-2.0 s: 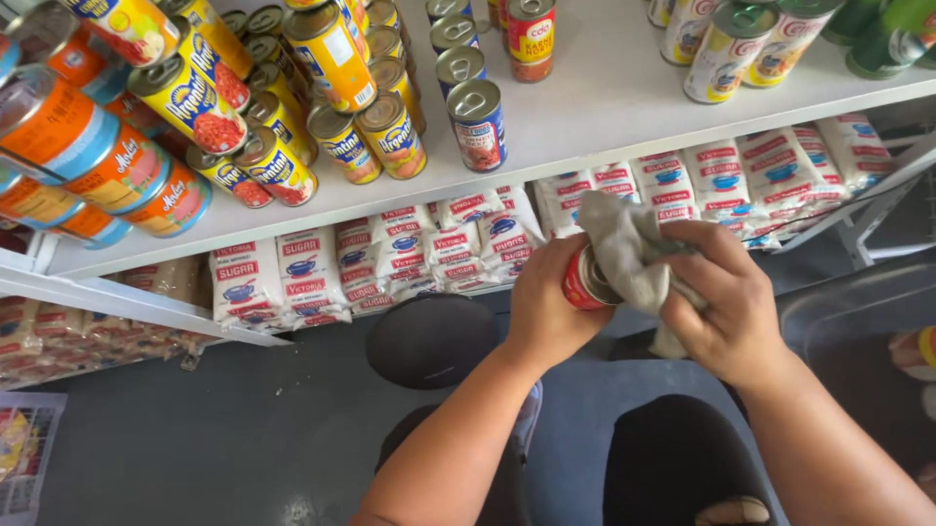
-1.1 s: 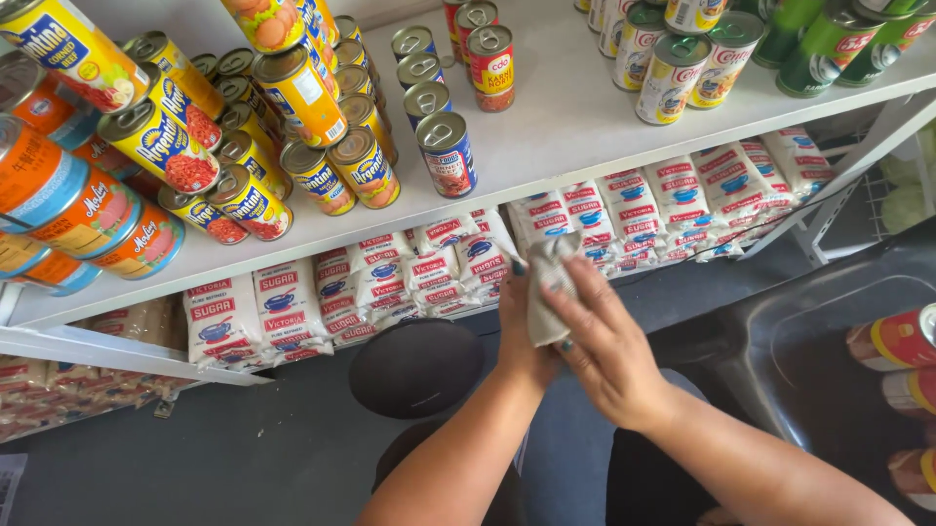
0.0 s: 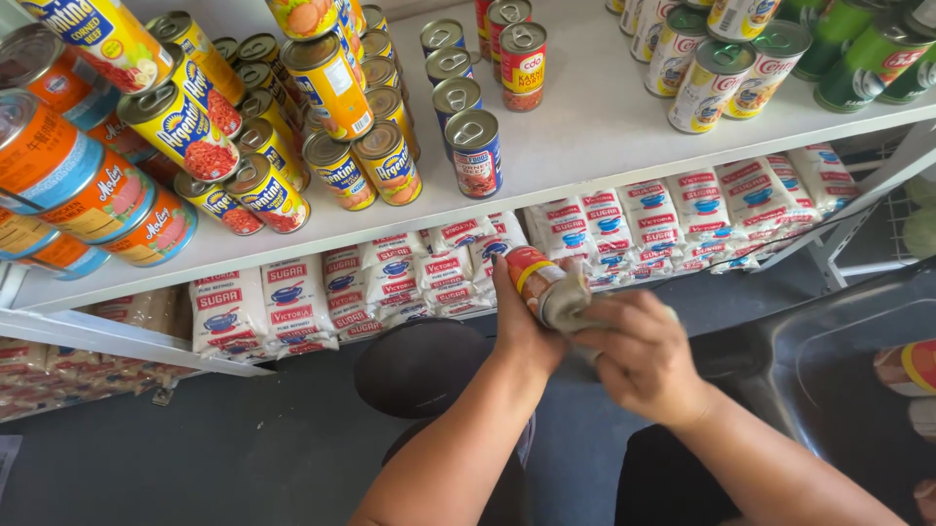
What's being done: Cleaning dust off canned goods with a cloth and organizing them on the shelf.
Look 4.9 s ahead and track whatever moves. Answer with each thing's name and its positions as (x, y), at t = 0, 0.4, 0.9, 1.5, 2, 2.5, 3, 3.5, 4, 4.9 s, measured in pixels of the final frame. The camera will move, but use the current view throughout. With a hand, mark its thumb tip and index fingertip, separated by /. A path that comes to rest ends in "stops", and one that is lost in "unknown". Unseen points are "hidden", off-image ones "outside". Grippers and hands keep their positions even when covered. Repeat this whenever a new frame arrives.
grey cleaning cloth: (570, 307) (586, 301) (583, 294) (609, 300) (623, 379) (583, 260) (567, 240) (651, 269) outside (738, 315)
red and yellow can: (541, 285) (543, 281) (548, 280) (557, 278) (594, 304) (572, 127) (540, 105) stops
red and yellow can: (908, 367) (908, 367) (908, 367) (908, 367) (908, 367) (908, 367) (908, 367) (908, 367) (807, 345) (655, 312)
left hand: (492, 260)/(560, 258) (494, 252)/(564, 257) (549, 255)/(588, 246) (506, 244)/(569, 236) (565, 245)/(623, 269) (564, 232)/(537, 156) (541, 188)/(537, 135) (607, 235)/(636, 207) (709, 414)/(716, 337) (668, 342)/(671, 281)
right hand: (603, 350)/(573, 328) (605, 349)/(575, 324) (609, 341)/(596, 281) (615, 307)/(616, 272) (603, 318)/(607, 237) (560, 154)/(587, 70) (527, 125)/(558, 56) (655, 326)/(659, 257) (893, 398)/outside (738, 367)/(729, 310)

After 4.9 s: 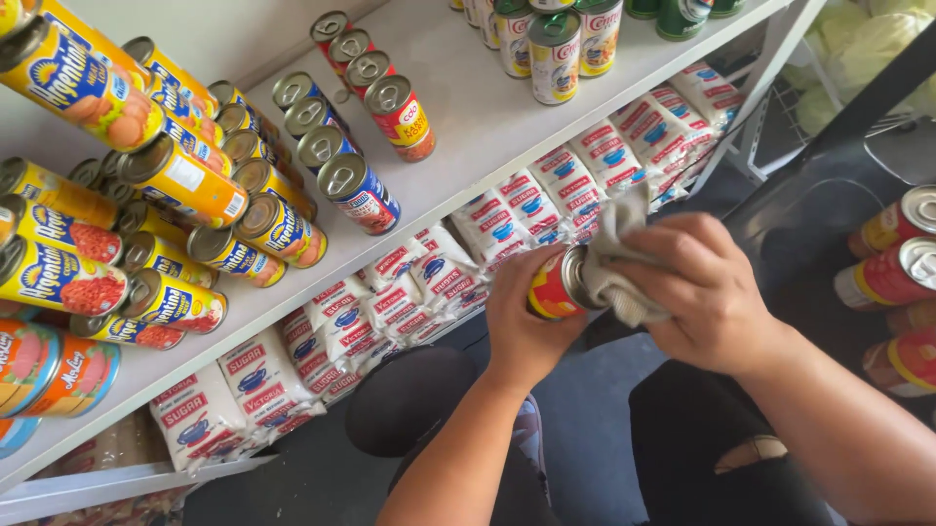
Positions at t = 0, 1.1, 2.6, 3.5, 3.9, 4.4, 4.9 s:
grey cleaning cloth: (622, 263) (552, 309) (559, 291) (510, 279) (469, 240) (641, 171) (933, 224)
red and yellow can: (560, 283) hidden (515, 272) (433, 198) (402, 163) (396, 156) (396, 156)
left hand: (586, 305)/(561, 250) (493, 294)/(559, 259) (479, 261)/(546, 240) (453, 216)/(392, 181) (425, 212)/(366, 169) (521, 255)/(483, 201) (601, 313)/(614, 259)
right hand: (644, 309)/(608, 264) (574, 377)/(550, 309) (595, 324)/(568, 297) (473, 245)/(459, 160) (422, 177)/(409, 121) (595, 167)/(615, 128) (853, 229)/(861, 204)

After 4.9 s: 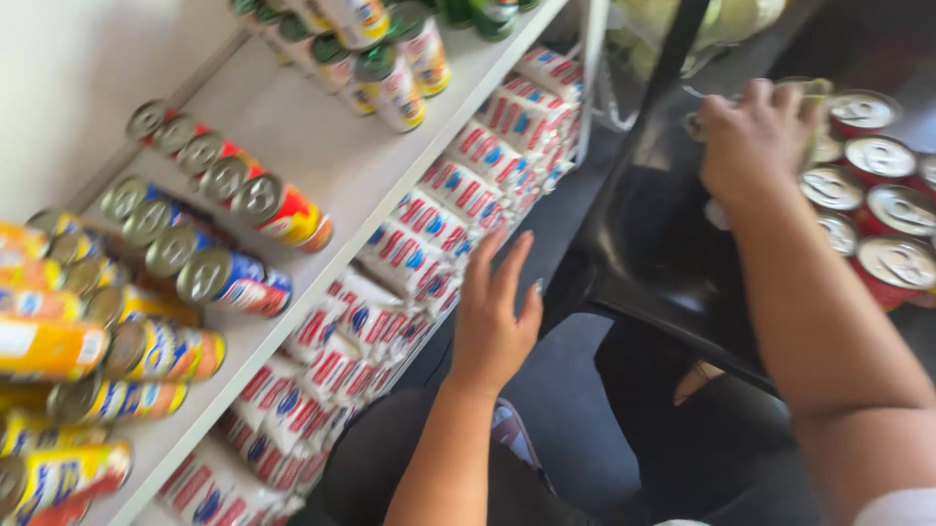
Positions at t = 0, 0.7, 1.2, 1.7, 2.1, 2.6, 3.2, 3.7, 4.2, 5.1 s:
grey cleaning cloth: (775, 124) (705, 164) (718, 148) (554, 256) (521, 271) (532, 233) (465, 299) (528, 291) (527, 330) (418, 259)
red and yellow can: hidden hidden (688, 155) (486, 273) (478, 273) (468, 275) (450, 278) (497, 304) (473, 306) (220, 98)
left hand: (532, 290)/(525, 236) (550, 298)/(530, 236) (551, 304)/(539, 240) (536, 292)/(486, 237) (515, 291)/(465, 242) (496, 298)/(458, 244) (418, 284)/(464, 249) (433, 285)/(476, 252) (376, 306)/(441, 236) (357, 247)/(308, 237)
right hand: (719, 147)/(718, 124) (673, 150)/(690, 113) (685, 159)/(696, 118) (545, 279)/(515, 212) (534, 270)/(502, 239) (531, 263)/(506, 222) (500, 308)/(459, 260) (510, 268)/(477, 223) (500, 273)/(478, 245) (244, 125)/(204, 57)

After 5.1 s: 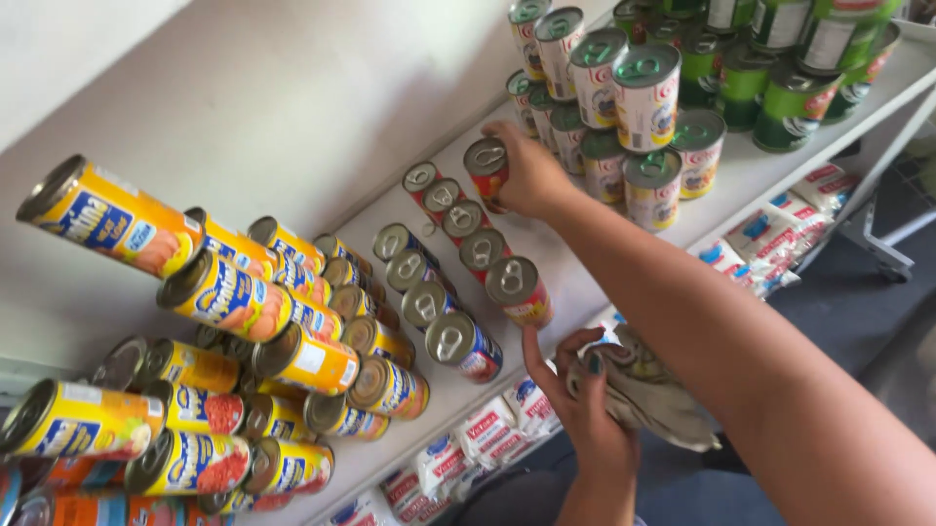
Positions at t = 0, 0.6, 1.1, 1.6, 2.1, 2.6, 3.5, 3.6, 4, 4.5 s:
grey cleaning cloth: (651, 394) (608, 352) (721, 371) outside outside outside (718, 518) outside (681, 387) (573, 248)
red and yellow can: (490, 171) (470, 163) stops
red and yellow can: outside outside outside outside (921, 493) (801, 525) (602, 465) (579, 434) (587, 268) (494, 176)
left hand: (593, 362)/(533, 323) (580, 349)/(509, 319) (639, 378)/(643, 305) outside outside outside/(835, 500) (591, 495)/(574, 420) (601, 474)/(549, 393) (624, 289)/(550, 238) (442, 166)/(430, 138)
right hand: (497, 194)/(488, 134) (484, 177)/(474, 126) (757, 429)/(742, 357) outside outside outside outside/(733, 520) outside/(697, 519) (581, 317)/(577, 244) (504, 202)/(503, 163)

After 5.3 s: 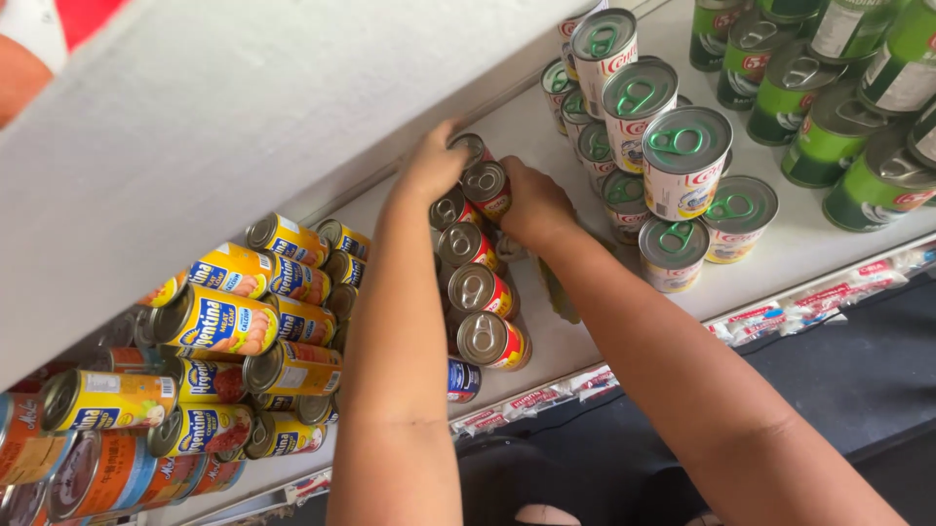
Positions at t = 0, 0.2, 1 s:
grey cleaning cloth: (559, 285) (557, 288) (593, 322)
left hand: (466, 146)/(457, 121) (428, 164)/(413, 152) (480, 244)/(451, 220)
right hand: (500, 215)/(503, 174) (493, 217)/(499, 171) (506, 264)/(495, 231)

